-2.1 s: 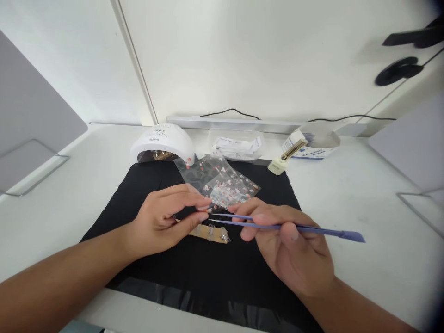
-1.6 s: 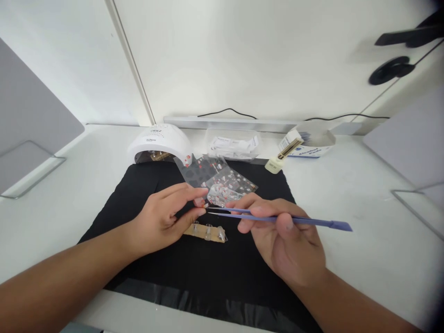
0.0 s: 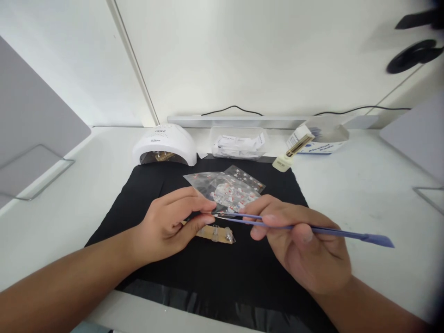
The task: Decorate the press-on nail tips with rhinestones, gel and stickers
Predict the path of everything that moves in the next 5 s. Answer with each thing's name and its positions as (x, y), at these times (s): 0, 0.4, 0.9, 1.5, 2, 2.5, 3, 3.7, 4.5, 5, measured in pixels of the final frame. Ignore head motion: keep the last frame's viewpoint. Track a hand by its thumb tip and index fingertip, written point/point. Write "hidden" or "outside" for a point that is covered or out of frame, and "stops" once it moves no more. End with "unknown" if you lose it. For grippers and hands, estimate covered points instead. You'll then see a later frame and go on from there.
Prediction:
left hand: (212, 216)/(217, 208) (211, 216)/(216, 210) (211, 216)/(215, 212) (208, 217)/(215, 214) (206, 217)/(214, 218) (208, 217)/(215, 219) (209, 217)/(215, 216) (209, 217)/(215, 218) (211, 216)/(216, 216) (212, 217)/(217, 212)
right hand: (304, 226)/(269, 222) (300, 227)/(268, 223) (303, 230)/(267, 223) (304, 227)/(268, 221) (306, 227)/(267, 223) (305, 230)/(268, 226) (304, 232)/(268, 228) (305, 232)/(268, 227) (301, 232)/(265, 222) (290, 224)/(265, 217)

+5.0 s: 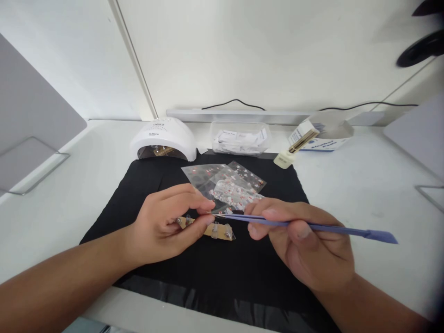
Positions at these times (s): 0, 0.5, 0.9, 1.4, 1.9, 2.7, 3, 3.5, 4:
purple tweezers: (305, 227) (302, 224) (302, 226) (302, 212) (298, 214) (298, 216) (296, 214) stops
clear nail sticker sheet: (207, 182) (209, 174) (211, 174) (207, 173) (211, 178) stops
left hand: (211, 214)/(217, 209) (215, 219)/(219, 203) (214, 218)/(217, 203) (203, 198)/(203, 184) (203, 213)/(207, 209) (208, 219)/(212, 223) (205, 215)/(213, 219) (205, 217)/(213, 217) (205, 217)/(215, 213)
right hand: (293, 223)/(267, 215) (291, 218)/(267, 213) (293, 221)/(268, 214) (295, 205)/(272, 202) (285, 207)/(264, 208) (292, 212)/(268, 214) (293, 209)/(270, 211) (294, 203)/(273, 209) (296, 201)/(274, 206)

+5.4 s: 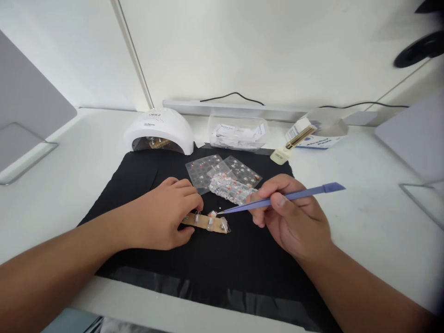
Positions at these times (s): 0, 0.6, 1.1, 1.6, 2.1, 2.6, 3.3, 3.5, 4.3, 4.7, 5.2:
purple tweezers: (281, 199) (278, 200) (272, 200) (279, 199) (232, 183) (235, 182) (231, 181) stops
small pink nail sticker: (213, 214) (211, 219) (210, 218) (202, 218) (190, 216) (195, 217) (195, 217) (195, 217) (196, 216) (196, 216) hidden
left hand: (189, 225)/(198, 217) (156, 220)/(167, 201) (168, 228)/(181, 206) (171, 221)/(172, 213) (173, 219)/(173, 213) (192, 233)/(199, 209) (196, 225)/(199, 215) (196, 225)/(199, 215) (197, 226)/(198, 215) (197, 225)/(200, 213) (191, 223)/(198, 224)
right hand: (273, 192)/(263, 197) (264, 191)/(257, 197) (261, 191)/(256, 195) (262, 189)/(256, 189) (225, 176)/(224, 182) (223, 176)/(222, 183) (219, 175)/(218, 182) stops

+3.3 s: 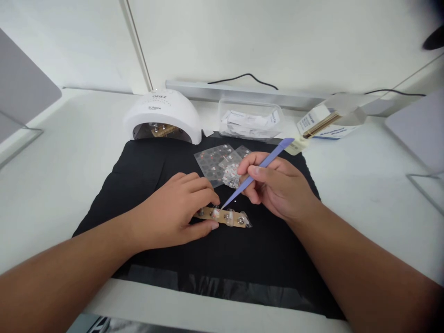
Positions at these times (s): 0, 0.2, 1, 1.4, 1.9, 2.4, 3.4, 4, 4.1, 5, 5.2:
purple tweezers: (257, 172) (257, 172) (256, 172) (256, 171) (257, 171) (284, 155) (290, 150) stops
left hand: (214, 220)/(216, 209) (214, 220)/(216, 210) (215, 221)/(215, 210) (215, 220)/(217, 207) (209, 218)/(217, 219) (208, 209)/(218, 216) (207, 208)/(223, 219) (205, 206)/(219, 219) stops
right hand: (242, 165)/(242, 174) (243, 166)/(241, 174) (243, 166)/(241, 174) (242, 166)/(241, 174) (241, 169)/(240, 175) (275, 139)/(271, 154) (282, 135)/(277, 141) (286, 134)/(281, 138) (287, 132)/(280, 138) (289, 135)/(286, 139) (289, 134)/(285, 139)

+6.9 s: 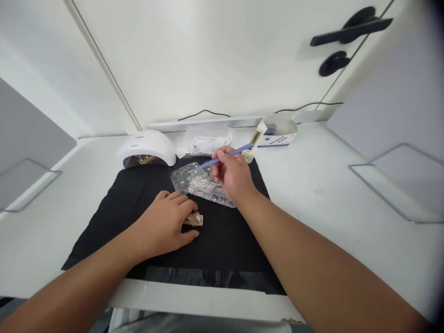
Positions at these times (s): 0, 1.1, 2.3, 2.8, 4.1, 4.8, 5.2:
wooden strip with nail tips: (187, 219) (186, 221) (177, 222) stops
left hand: (193, 229)/(195, 215) (193, 224)/(194, 222) (185, 224)/(184, 224) (183, 222)/(181, 223) (182, 229)/(186, 224) (178, 226)/(182, 221) (178, 220)/(169, 224)

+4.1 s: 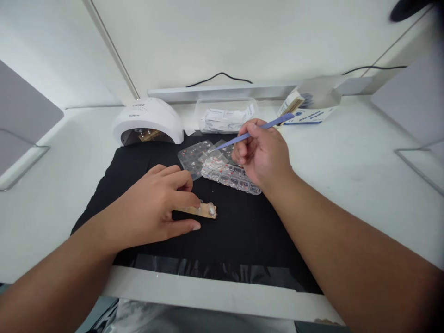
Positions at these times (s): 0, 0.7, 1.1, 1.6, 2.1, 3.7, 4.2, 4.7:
wooden strip with nail tips: (148, 135) (148, 135) (148, 135) (148, 135) (148, 135) (98, 172) (8, 224) (8, 224)
left hand: (196, 218)/(200, 212) (192, 215)/(196, 208) (192, 208)/(181, 212) (171, 161)/(152, 174) (168, 165)/(172, 160) (109, 192)/(117, 182) unknown
right hand: (246, 112)/(246, 133) (246, 119)/(247, 132) (245, 123)/(246, 133) (243, 122)/(244, 133) (238, 123)/(237, 135) (235, 121)/(229, 133) (238, 121)/(231, 133) (235, 122)/(228, 135)

